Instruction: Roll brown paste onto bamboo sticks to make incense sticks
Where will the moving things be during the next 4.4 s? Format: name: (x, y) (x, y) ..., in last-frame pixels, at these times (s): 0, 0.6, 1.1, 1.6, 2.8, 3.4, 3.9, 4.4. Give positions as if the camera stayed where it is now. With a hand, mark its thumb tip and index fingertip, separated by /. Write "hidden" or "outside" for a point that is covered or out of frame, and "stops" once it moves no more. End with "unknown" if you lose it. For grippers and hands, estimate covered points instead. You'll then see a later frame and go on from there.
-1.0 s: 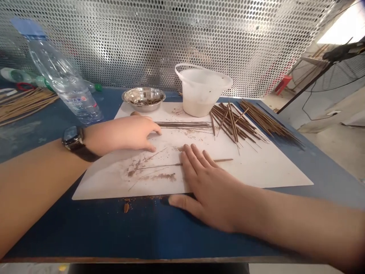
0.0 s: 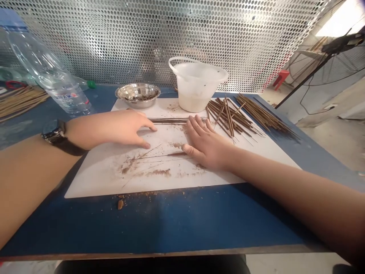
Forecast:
paste-coated bamboo incense stick: (178, 154) (178, 156) (176, 148) (171, 157) (173, 170) (171, 169) (160, 156) (163, 152)
right hand: (179, 147)/(185, 121) (176, 149)/(182, 124) (169, 136)/(179, 116) (167, 152)/(179, 127) (165, 179)/(171, 141) (157, 179)/(169, 141) (149, 149)/(162, 124) (146, 142)/(160, 121)

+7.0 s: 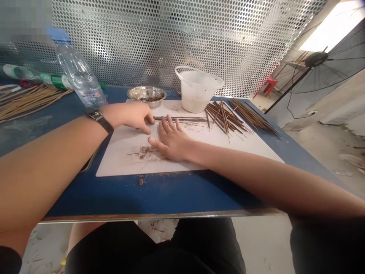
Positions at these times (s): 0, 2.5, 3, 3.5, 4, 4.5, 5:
paste-coated bamboo incense stick: (159, 151) (163, 150) (163, 151) (173, 144) (179, 146) (178, 146) (177, 154)
left hand: (150, 134)/(154, 127) (142, 160)/(137, 152) (142, 160)/(134, 156) (151, 148)/(147, 148) (162, 136)/(147, 137) (166, 137)/(149, 134) (167, 137)/(149, 133)
right hand: (143, 141)/(157, 124) (207, 127)/(201, 133) (206, 128)/(216, 140) (214, 126)/(211, 134) (187, 168)/(193, 139) (188, 167)/(192, 139) (195, 193)/(191, 150)

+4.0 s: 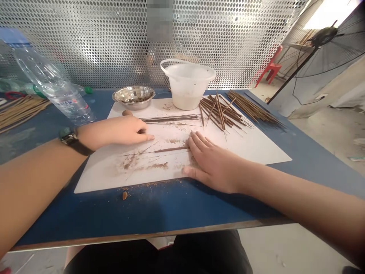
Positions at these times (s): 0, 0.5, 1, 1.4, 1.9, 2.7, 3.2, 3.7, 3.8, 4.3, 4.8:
paste-coated bamboo incense stick: (170, 149) (170, 149) (169, 158) (168, 149) (164, 146) (160, 148) (158, 148) (159, 159) (158, 154) (156, 161) (153, 159)
left hand: (153, 139)/(135, 142) (157, 140)/(137, 138) (158, 139)/(137, 138) (158, 140)/(137, 137) (158, 140)/(137, 138) (159, 140)/(138, 139) (156, 131)/(140, 140) (156, 130)/(139, 141) (154, 128)/(136, 138) stops
right hand: (178, 174)/(187, 140) (179, 174)/(185, 140) (186, 205)/(184, 153) (172, 181)/(175, 141) (162, 172)/(171, 137) (157, 178)/(165, 139) (146, 172)/(160, 138) (145, 210)/(159, 156) (140, 189)/(156, 146) (139, 222)/(152, 160) (130, 216)/(146, 156)

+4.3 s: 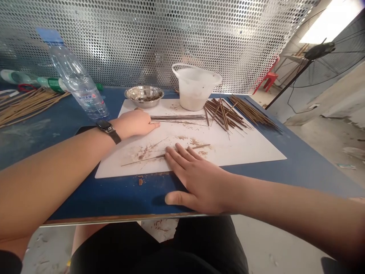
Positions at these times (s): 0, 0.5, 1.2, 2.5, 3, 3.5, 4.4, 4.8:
paste-coated bamboo incense stick: (165, 155) (163, 153) (161, 155) (159, 156) (160, 155) (171, 150) (182, 147) (181, 148)
left hand: (162, 124)/(144, 131) (161, 124)/(143, 132) (159, 123)/(143, 129) (155, 124)/(144, 130) (156, 124)/(143, 131) (156, 127)/(143, 133) (154, 128)/(138, 131) (158, 149)/(152, 151)
right hand: (159, 201)/(163, 154) (150, 196)/(157, 149) (140, 205)/(151, 154) (115, 218)/(136, 159) (127, 170)/(127, 169) (142, 153)/(142, 155) (212, 121)/(205, 124) (213, 117)/(209, 120)

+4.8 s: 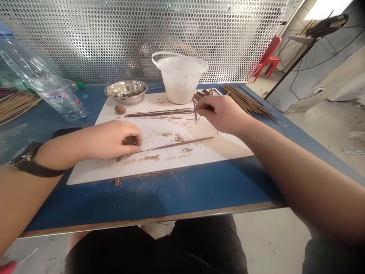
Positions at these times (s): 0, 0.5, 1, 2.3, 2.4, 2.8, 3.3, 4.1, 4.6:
paste-coated bamboo incense stick: (168, 146) (167, 146) (164, 144) (156, 149) (156, 143) (152, 155) (150, 148) (147, 155) (142, 155)
left hand: (140, 149)/(135, 151) (140, 153)/(134, 155) (136, 145)/(123, 146) (137, 137)/(127, 139) (137, 136)/(127, 139) (138, 137)/(130, 138) (137, 135)/(130, 137) (137, 133)/(130, 136) (136, 133)/(129, 134)
right hand: (198, 111)/(195, 115) (193, 108)/(198, 118) (171, 150)/(174, 133) (154, 179)/(165, 142) (149, 163)/(163, 134) (150, 203)/(160, 153) (137, 179)/(154, 140) (120, 201)/(147, 150) (121, 199)/(141, 151)

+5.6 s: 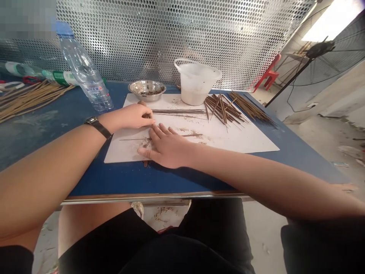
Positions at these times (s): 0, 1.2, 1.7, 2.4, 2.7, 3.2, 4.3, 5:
paste-coated bamboo incense stick: (161, 137) (157, 139) (163, 138) (184, 139) (184, 139) (184, 136) (183, 137) (182, 134)
left hand: (156, 123)/(149, 125) (153, 121)/(148, 122) (152, 116)/(145, 119) (154, 121)/(148, 122) (154, 135)/(148, 133) (160, 142)/(157, 144) (163, 132)/(157, 133) (163, 130)/(157, 132)
right hand: (132, 153)/(148, 131) (119, 157)/(138, 136) (142, 136)/(139, 138) (184, 121)/(186, 122) (214, 117)/(213, 121) (221, 127)/(222, 127) (189, 123)/(188, 113) (182, 115)/(182, 109)

